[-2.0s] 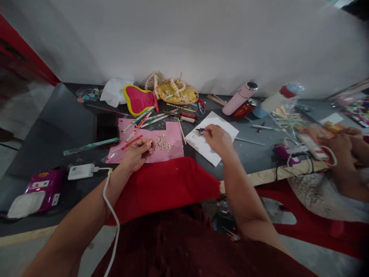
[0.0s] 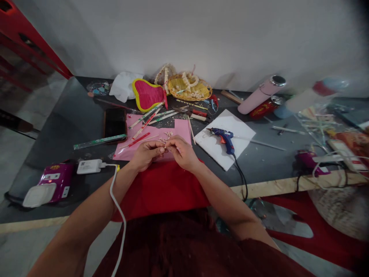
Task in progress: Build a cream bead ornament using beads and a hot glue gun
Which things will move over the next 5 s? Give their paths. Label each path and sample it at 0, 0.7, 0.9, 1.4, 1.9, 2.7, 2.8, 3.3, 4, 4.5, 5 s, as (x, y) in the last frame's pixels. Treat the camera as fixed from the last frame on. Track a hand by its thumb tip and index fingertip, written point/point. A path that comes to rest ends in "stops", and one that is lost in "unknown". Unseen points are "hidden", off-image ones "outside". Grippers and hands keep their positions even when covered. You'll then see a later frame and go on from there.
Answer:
thin stick with cream bead ornament: (163, 147) (163, 147) (163, 147) (164, 146) (164, 147) (164, 147) (164, 147) (164, 147) (165, 144) (165, 144) (159, 140)
left hand: (165, 150)/(166, 149) (164, 149)/(165, 148) (164, 149)/(165, 149) (165, 149)/(166, 147) (164, 148)/(165, 150) (165, 148)/(164, 151) (165, 149)/(164, 150) (165, 149)/(165, 149) (165, 149)/(165, 144) (165, 149)/(166, 145) (159, 141)/(159, 142)
right hand: (170, 146)/(166, 148) (169, 147)/(166, 147) (169, 147)/(166, 147) (169, 146)/(167, 147) (170, 147)/(166, 147) (170, 147)/(166, 148) (170, 147)/(166, 147) (170, 147)/(166, 147) (169, 146)/(167, 145) (169, 146)/(166, 145) (179, 139)/(174, 136)

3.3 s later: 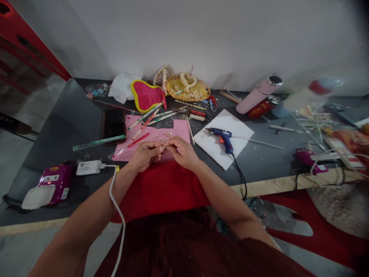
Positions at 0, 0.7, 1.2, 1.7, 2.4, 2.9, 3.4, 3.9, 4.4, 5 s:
thin stick with cream bead ornament: (163, 147) (164, 144) (164, 144) (158, 140) (158, 142) (158, 142) (160, 142) (161, 143) (162, 146) (163, 147)
left hand: (164, 149)/(164, 149) (164, 149)/(165, 145) (164, 149)/(165, 145) (158, 142)/(158, 143) (156, 141)/(157, 142) (156, 142)/(157, 143) (159, 144)/(160, 144) (160, 145)/(162, 146) (162, 149)/(162, 150) (164, 149)/(166, 150)
right hand: (169, 147)/(165, 147) (168, 146)/(166, 146) (168, 146)/(166, 146) (178, 139)/(173, 137) (168, 144)/(168, 144) (169, 144)/(168, 144) (166, 144)/(164, 143) (165, 145)/(163, 144) (165, 149)/(161, 144) (166, 149)/(162, 147)

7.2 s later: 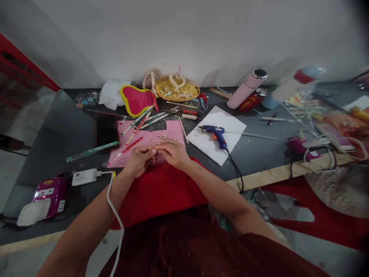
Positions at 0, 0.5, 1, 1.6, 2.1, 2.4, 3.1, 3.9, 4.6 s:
thin stick with cream bead ornament: (156, 148) (157, 148) (156, 149) (157, 151) (156, 150) (157, 150) (151, 145) stops
left hand: (158, 150)/(158, 152) (156, 150)/(156, 153) (156, 150)/(157, 153) (158, 152)/(157, 156) (157, 151)/(158, 152) (158, 152)/(158, 156) (151, 145)/(152, 149) (147, 142)/(149, 145) (149, 144)/(151, 146)
right hand: (160, 150)/(154, 148) (159, 150)/(153, 146) (160, 151)/(157, 150) (159, 152)/(156, 151) (158, 154)/(155, 148) (159, 152)/(155, 152) (173, 137)/(168, 133) (166, 143)/(158, 137) (164, 142)/(160, 140)

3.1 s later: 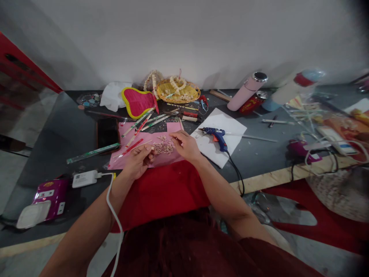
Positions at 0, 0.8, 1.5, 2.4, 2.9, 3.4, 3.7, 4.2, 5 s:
blue hot glue gun: (217, 135) (217, 135) (217, 135) (217, 135) (217, 135) (217, 135) (217, 135) (217, 135) (201, 137)
left hand: (152, 147)/(153, 151) (148, 145)/(150, 147) (150, 146)/(152, 148) (156, 153)/(157, 156) (155, 154)/(156, 156) (156, 155)/(156, 157) (157, 154)/(158, 154) (155, 152)/(156, 152) (154, 152)/(156, 151)
right hand: (174, 139)/(168, 136) (166, 146)/(159, 140) (165, 144)/(160, 142) (160, 153)/(155, 151) (161, 152)/(154, 152) (161, 153)/(153, 154) (162, 152)/(154, 150) (188, 143)/(184, 136) unknown

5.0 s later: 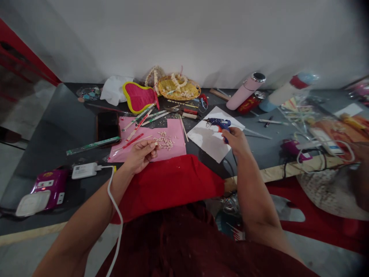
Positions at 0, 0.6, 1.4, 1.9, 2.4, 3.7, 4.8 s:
blue hot glue gun: (200, 132) (188, 133) (182, 140) (181, 141) (211, 124) (215, 132) (215, 132)

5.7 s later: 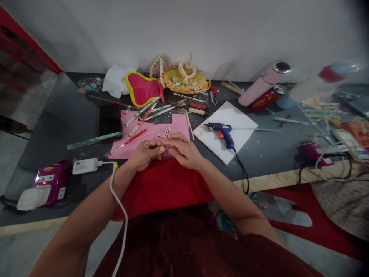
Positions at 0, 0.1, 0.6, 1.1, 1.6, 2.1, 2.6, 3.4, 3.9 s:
right hand: (171, 149)/(162, 144) (171, 149)/(162, 145) (169, 150)/(165, 148) (170, 150)/(166, 144) (177, 140)/(171, 135) (188, 135)/(183, 134) (177, 139)/(173, 137) (177, 138)/(172, 136) (170, 144)/(168, 144)

